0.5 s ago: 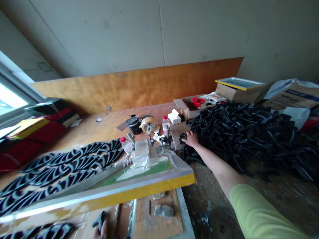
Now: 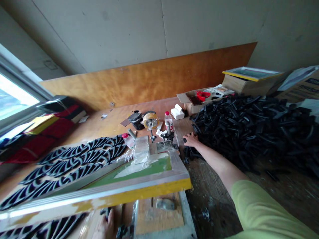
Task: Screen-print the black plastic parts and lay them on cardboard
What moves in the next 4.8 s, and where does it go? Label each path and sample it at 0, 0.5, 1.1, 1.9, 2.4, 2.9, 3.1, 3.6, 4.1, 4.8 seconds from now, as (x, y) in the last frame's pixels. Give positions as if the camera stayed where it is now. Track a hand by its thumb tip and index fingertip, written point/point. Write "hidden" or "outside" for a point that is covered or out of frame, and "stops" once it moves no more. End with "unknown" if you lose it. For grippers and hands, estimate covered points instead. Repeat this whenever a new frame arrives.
yellow-edged screen printing frame: (137, 173) (137, 173) (137, 173) (137, 173) (137, 173) (137, 173) (137, 173) (137, 173) (161, 192) (164, 189)
small squeegee: (142, 150) (142, 150) (142, 150) hidden hidden hidden hidden hidden (139, 192) (138, 222)
black plastic part: hidden (101, 217) (98, 219) (92, 227) (90, 230) (88, 233) stops
black plastic part: hidden hidden hidden hidden hidden (216, 164) (195, 167) (154, 199) hidden hidden
handful of black plastic parts: (186, 141) (191, 148) (198, 160) (208, 174) (206, 181) hidden hidden hidden hidden hidden
right hand: (185, 145)/(183, 139) (192, 151)/(190, 150) (200, 161)/(198, 161) (209, 180)/(205, 177) (209, 186)/(205, 182) (210, 167)/(214, 164) (193, 173)/(195, 163) (162, 202)/(154, 200) (155, 178)/(152, 163) (159, 205)/(153, 206)

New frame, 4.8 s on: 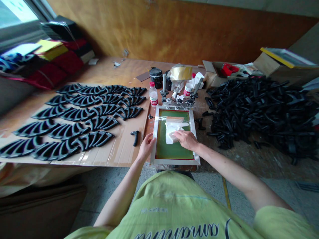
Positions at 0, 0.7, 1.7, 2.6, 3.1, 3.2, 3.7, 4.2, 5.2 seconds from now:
yellow-edged screen printing frame: (175, 135) (187, 107) (194, 92) (179, 134) (175, 135) (175, 135) (175, 135) (189, 99) (191, 91)
small squeegee: (174, 135) (178, 94) (178, 94) (178, 94) (174, 135) (177, 140) (173, 128) hidden hidden
black plastic part: hidden (176, 136) (128, 137) stops
black plastic part: hidden hidden (209, 127) hidden hidden hidden hidden (176, 137) hidden
left hand: (155, 138)/(154, 135) (144, 100)/(152, 103) (135, 135)/(136, 137) (149, 126)/(154, 127) (156, 141)/(154, 136) (155, 140)/(154, 136) (156, 140)/(154, 135) (142, 96)/(151, 97) unknown
right hand: (180, 137)/(174, 138) (190, 122)/(192, 123) (210, 130)/(208, 129) (197, 123)/(194, 124) (179, 137)/(175, 139) (182, 140)/(178, 142) (177, 134)/(172, 130) (187, 127)/(190, 128) (218, 130)/(218, 128)

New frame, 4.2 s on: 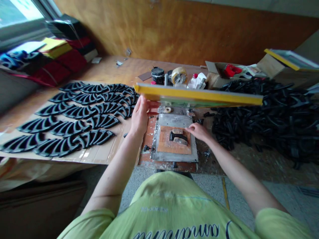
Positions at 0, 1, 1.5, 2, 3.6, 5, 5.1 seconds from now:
yellow-edged screen printing frame: (190, 99) (193, 91) (193, 91) (179, 135) (187, 113) (189, 90) (189, 90)
black plastic part: (176, 137) hidden hidden (125, 141) stops
black plastic part: hidden (220, 130) (173, 136) hidden (121, 145) stops
right hand: (187, 127)/(191, 128) (219, 131)/(219, 129) (177, 137)/(172, 135) (199, 125)/(194, 126) (193, 120)/(195, 122) (184, 137)/(176, 134) (180, 138)/(173, 135)

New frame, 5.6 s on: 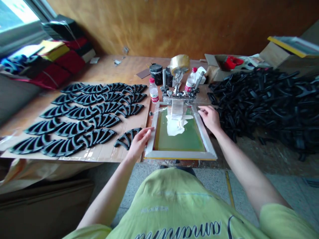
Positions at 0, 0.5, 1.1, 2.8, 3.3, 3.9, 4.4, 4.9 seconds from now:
yellow-edged screen printing frame: (179, 131) (177, 131) (177, 131) (192, 84) (192, 84) (192, 84) (192, 84) (179, 132)
small squeegee: (177, 109) (177, 134) (173, 123) hidden hidden hidden hidden (176, 110)
black plastic part: (138, 131) (138, 131) (138, 131) (138, 131) (137, 132) (140, 120) stops
black plastic part: (131, 135) (131, 135) (131, 135) (131, 135) (132, 134) (136, 121) stops
black plastic part: (126, 139) (126, 139) (126, 139) (126, 139) (126, 135) (129, 121) stops
black plastic part: (120, 143) (120, 143) (120, 143) (120, 143) (120, 140) (123, 123) (125, 124) (126, 124)
black plastic part: hidden hidden hidden hidden (116, 148) (120, 128) stops
black plastic part: hidden hidden hidden (207, 122) (173, 132) (172, 132) (174, 132) hidden
left hand: (150, 130)/(154, 128) (156, 140)/(154, 135) (156, 138)/(154, 133) unknown
right hand: (196, 112)/(196, 108) (180, 134)/(177, 136) (175, 128)/(171, 123) (210, 121)/(204, 119) (181, 134)/(175, 132) (180, 134)/(174, 131) (170, 146)/(168, 136) (197, 114)/(197, 108)

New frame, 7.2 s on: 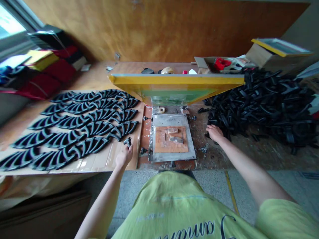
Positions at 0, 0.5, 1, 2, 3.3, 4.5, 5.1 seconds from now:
yellow-edged screen printing frame: (173, 89) (173, 89) (172, 134) (171, 134) (171, 88) (173, 134) (170, 134)
small squeegee: (169, 113) (169, 113) (169, 113) (171, 139) hidden (168, 112) (170, 141)
black plastic part: (208, 135) (179, 131) hidden hidden (115, 149) (120, 153) (120, 153)
right hand: (210, 131)/(205, 132) (187, 131)/(181, 129) (192, 122)/(189, 120) (172, 140)/(168, 139) (211, 127)/(213, 126) unknown

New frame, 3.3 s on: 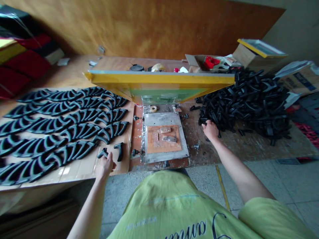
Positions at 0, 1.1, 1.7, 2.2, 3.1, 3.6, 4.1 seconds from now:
yellow-edged screen printing frame: (162, 86) (166, 134) (163, 134) (162, 134) (163, 88) stops
small squeegee: hidden (159, 112) (163, 142) (158, 130) hidden hidden hidden
black plastic part: (203, 121) hidden hidden hidden (156, 135) (95, 166) (105, 164)
black plastic part: hidden hidden hidden hidden hidden (207, 130) (162, 136)
left hand: (113, 151)/(116, 158) (131, 134)/(137, 132) (143, 144)/(142, 139) (142, 144)/(141, 139) (157, 138)/(161, 142) (107, 160)/(109, 167) (109, 119)/(118, 123)

